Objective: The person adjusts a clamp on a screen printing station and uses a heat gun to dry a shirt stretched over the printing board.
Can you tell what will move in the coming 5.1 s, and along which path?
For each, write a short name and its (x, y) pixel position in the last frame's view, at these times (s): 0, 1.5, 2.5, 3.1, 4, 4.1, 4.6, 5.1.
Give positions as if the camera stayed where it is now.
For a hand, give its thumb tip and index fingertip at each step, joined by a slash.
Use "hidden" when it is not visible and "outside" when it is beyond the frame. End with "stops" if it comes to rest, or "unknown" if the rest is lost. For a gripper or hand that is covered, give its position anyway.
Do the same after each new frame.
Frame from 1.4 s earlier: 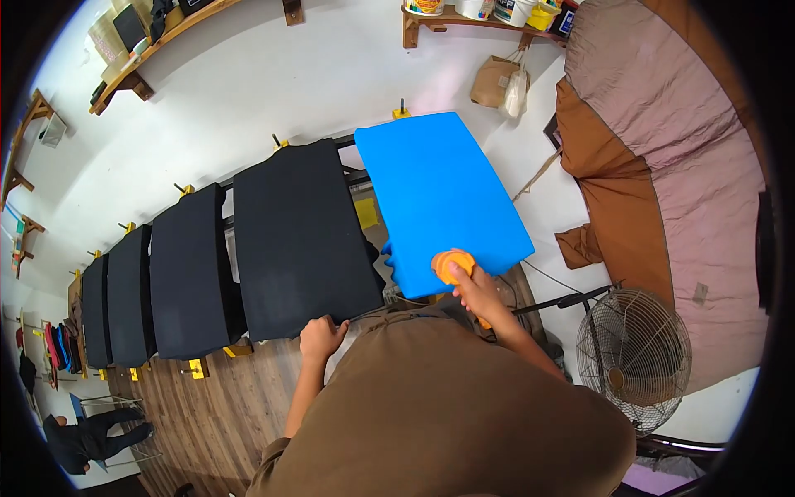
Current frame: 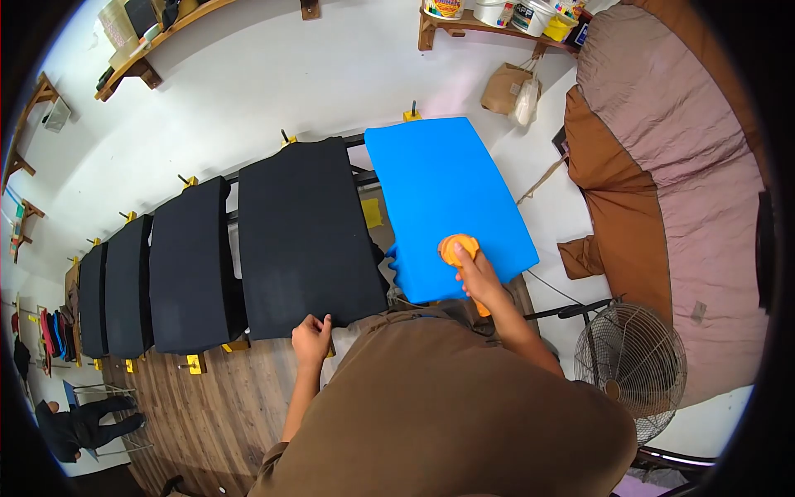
orange heat gun: (460, 251) (446, 233) (456, 258) (468, 278) (460, 249) (457, 245) (443, 228) (444, 227)
right hand: (460, 241)/(456, 250) (442, 227)/(446, 227) (459, 250)/(451, 260) (475, 272)/(465, 270) (463, 240)/(456, 252) (460, 234)/(453, 248) (450, 212)/(437, 229) (452, 212)/(440, 234)

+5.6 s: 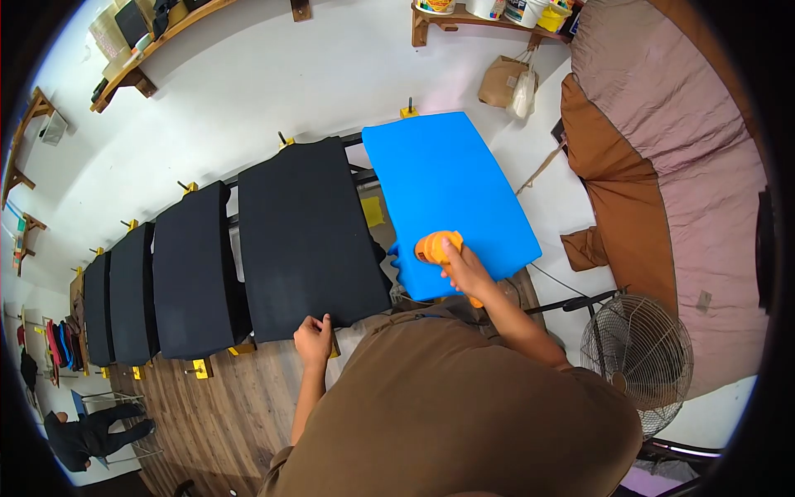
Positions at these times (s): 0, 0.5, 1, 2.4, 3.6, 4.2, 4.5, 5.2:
orange heat gun: (441, 248) (460, 281) (474, 271) (471, 226) (485, 244) (451, 222) (445, 220) (452, 233)
left hand: (327, 315)/(321, 329) (328, 315)/(322, 329) (330, 314)/(323, 329) (328, 314)/(321, 328) (335, 313)/(326, 328) (340, 315)/(329, 331) stops
right hand: (443, 239)/(440, 253) (470, 273)/(459, 274) (488, 258)/(470, 276) (484, 212)/(467, 233) (497, 232)/(482, 250) (459, 207)/(447, 230) (449, 206)/(444, 218) (460, 217)/(447, 242)

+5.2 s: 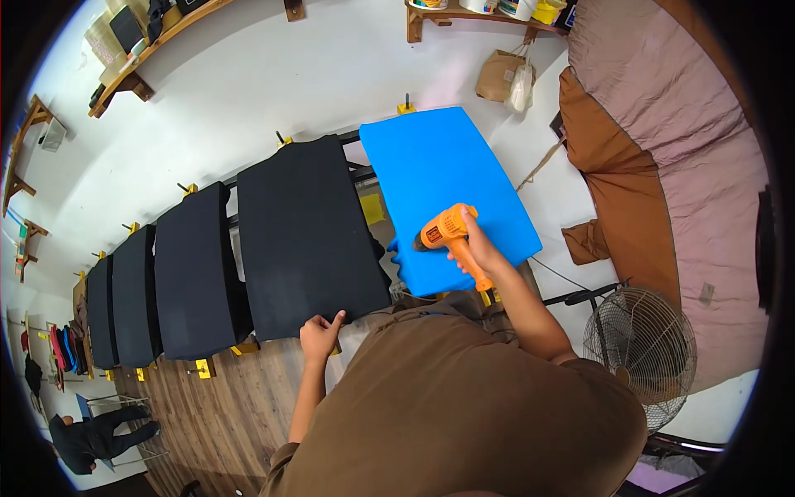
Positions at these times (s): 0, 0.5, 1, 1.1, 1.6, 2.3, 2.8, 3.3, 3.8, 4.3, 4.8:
orange heat gun: (450, 227) (453, 241) (464, 269) (472, 266) (464, 243) (440, 225) (456, 237) (466, 263) (468, 266) (468, 265) (457, 251)
left hand: (343, 314)/(326, 331) (331, 310)/(325, 330) (330, 310)/(325, 330) (331, 309)/(325, 329) (330, 311)/(322, 329) stops
right hand: (457, 211)/(445, 237) (461, 227)/(452, 248) (473, 258)/(461, 271) (481, 255)/(470, 266) (468, 234)/(462, 247) (443, 212)/(439, 227) (465, 225)/(454, 244) (476, 251)/(463, 266) (479, 255)/(467, 269) (479, 250)/(468, 268) (466, 238)/(456, 257)

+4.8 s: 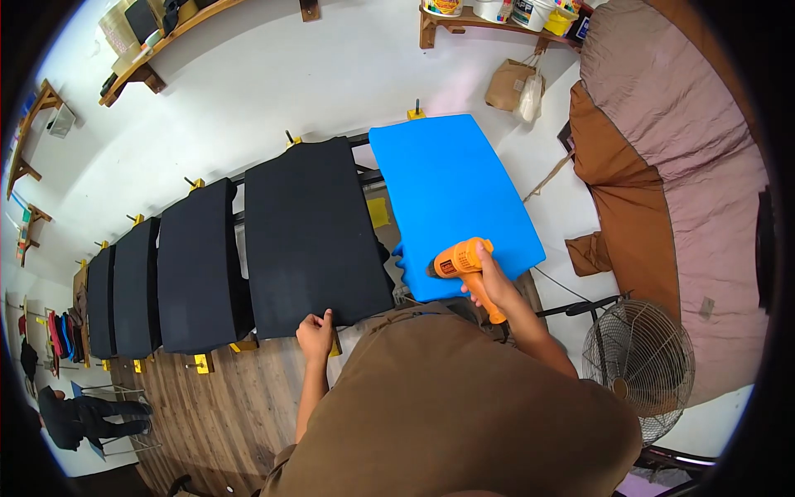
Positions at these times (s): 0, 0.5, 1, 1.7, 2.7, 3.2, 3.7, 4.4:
orange heat gun: (463, 258) (461, 240) (448, 228) (451, 222) (449, 224) (453, 234) (455, 241) (449, 245)
right hand: (472, 246)/(461, 264) (469, 226)/(458, 245) (453, 216)/(445, 228) (460, 205)/(448, 224) (458, 209)/(444, 226) (465, 217)/(450, 240) (464, 228)/(451, 244) (457, 234)/(448, 249)

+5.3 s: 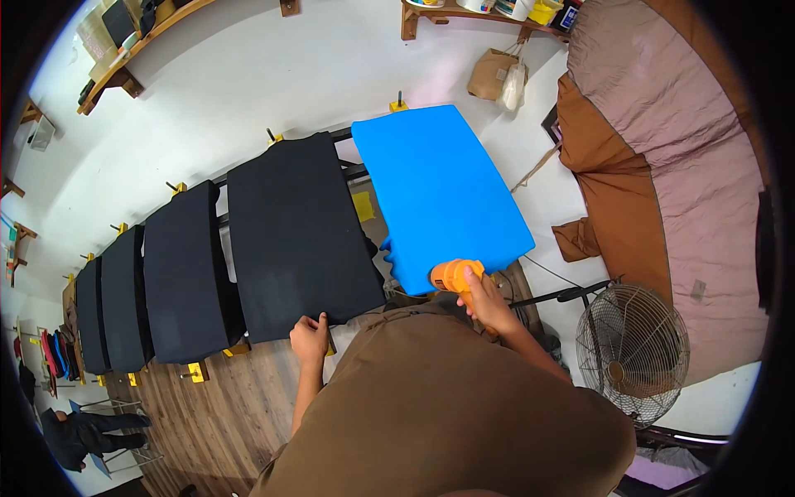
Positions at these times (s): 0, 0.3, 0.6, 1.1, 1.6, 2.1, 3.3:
orange heat gun: (457, 276) (456, 259) (450, 238) (438, 218) (456, 255) (482, 263) (467, 217)
right hand: (469, 266)/(458, 280) (470, 244)/(454, 266) (461, 223)/(447, 241) (445, 204)/(438, 223) (466, 243)/(455, 257) (494, 257)/(478, 252) (478, 203)/(462, 218)

